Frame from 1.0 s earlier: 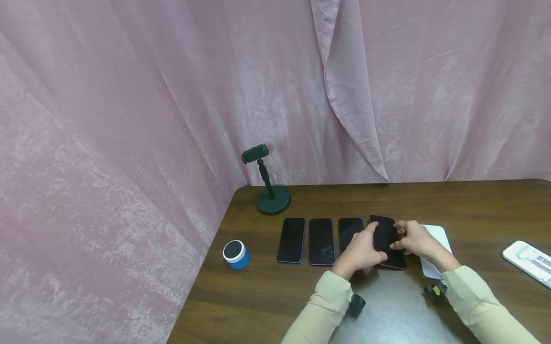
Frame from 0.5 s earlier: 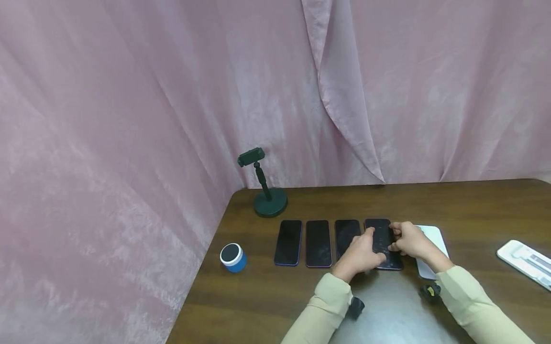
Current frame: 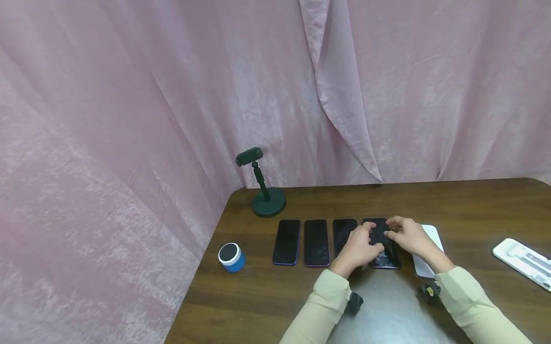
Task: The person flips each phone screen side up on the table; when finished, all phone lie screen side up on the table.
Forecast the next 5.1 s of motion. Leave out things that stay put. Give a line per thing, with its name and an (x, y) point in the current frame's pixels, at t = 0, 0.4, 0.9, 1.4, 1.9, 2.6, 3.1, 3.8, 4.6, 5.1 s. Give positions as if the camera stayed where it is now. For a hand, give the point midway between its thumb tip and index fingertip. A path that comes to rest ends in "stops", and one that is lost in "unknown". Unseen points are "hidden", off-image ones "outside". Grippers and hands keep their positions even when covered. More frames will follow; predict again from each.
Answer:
left hand: (375, 234) (387, 234) (408, 241) (422, 252) (429, 260) (426, 261) (424, 260) (423, 255) (425, 240) (421, 239)
right hand: (383, 228) (389, 216) (408, 213) (424, 219) (424, 225) (421, 225) (419, 226) (424, 219) (421, 211) (419, 210)

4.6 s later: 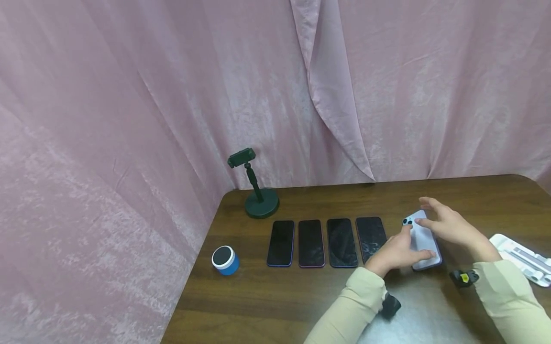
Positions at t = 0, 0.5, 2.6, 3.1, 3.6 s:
phone with pale blue-white back: (422, 240) (416, 239) (412, 240) stops
left hand: (418, 237) (414, 236) (408, 241) (410, 244) (404, 237)
right hand: (414, 208) (411, 208) (409, 232) (410, 232) (406, 227)

